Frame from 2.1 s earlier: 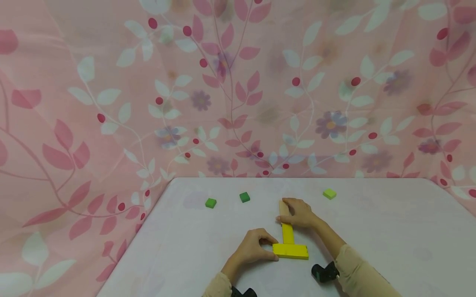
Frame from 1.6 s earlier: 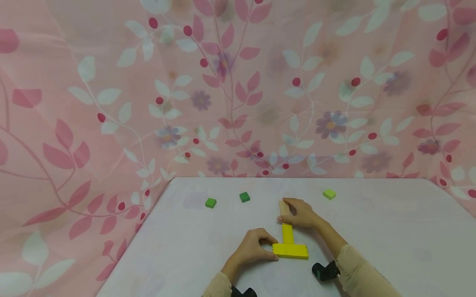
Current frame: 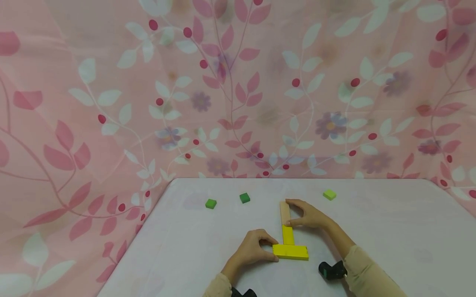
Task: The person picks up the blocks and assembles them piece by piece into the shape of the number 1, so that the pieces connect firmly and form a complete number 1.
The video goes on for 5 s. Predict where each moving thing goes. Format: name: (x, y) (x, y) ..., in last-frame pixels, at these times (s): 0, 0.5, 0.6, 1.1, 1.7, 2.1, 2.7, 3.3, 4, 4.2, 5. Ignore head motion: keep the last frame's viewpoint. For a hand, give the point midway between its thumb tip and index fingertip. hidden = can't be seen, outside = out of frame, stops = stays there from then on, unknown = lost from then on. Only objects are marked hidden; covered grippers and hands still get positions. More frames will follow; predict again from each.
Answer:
small lime green block: (329, 195) (329, 195) (329, 195) (329, 195) (329, 195) (329, 195) (329, 195) (329, 194) (320, 194) (313, 194) (294, 195)
right hand: (285, 213) (285, 213) (285, 213) (286, 216) (287, 218) (287, 218) (310, 198) (329, 193) (319, 195) (313, 194) (295, 196)

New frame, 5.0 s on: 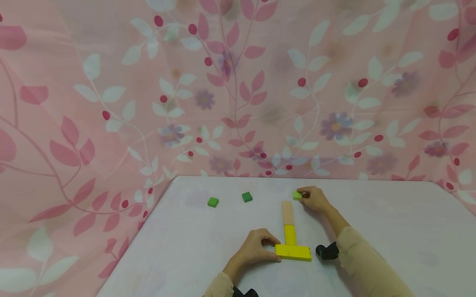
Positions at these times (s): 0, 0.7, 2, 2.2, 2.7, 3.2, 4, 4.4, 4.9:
small dark green block: (247, 197) (247, 197) (247, 197) (247, 197) (247, 197) (247, 197) (247, 196) (253, 197) (262, 197)
left hand: (280, 253) (281, 253) (280, 252) (279, 247) (257, 221) (244, 203) (246, 199) (250, 200) (260, 200)

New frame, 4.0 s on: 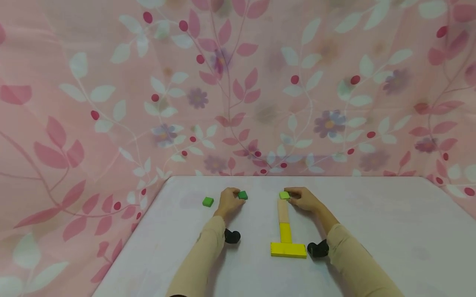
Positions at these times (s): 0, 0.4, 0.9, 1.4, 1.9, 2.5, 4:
small dark green block: (242, 195) (248, 196) (257, 195) (267, 195) (274, 195) stops
left hand: (241, 198) (245, 199) (255, 198) (266, 197) (272, 196) stops

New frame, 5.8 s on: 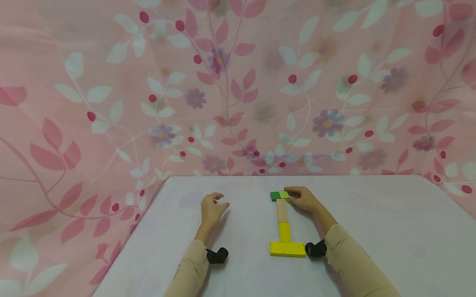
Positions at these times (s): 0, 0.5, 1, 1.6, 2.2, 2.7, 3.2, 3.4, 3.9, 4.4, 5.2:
small bright green block: (207, 202) (207, 202) (207, 201) (207, 201) (210, 202) (225, 202) (247, 200) (252, 199) (257, 198) (264, 197) (267, 197)
left hand: (224, 201) (211, 200) (206, 203) (206, 203) (209, 205) (225, 203) (245, 202) (251, 202) (257, 200) (262, 199) (265, 198)

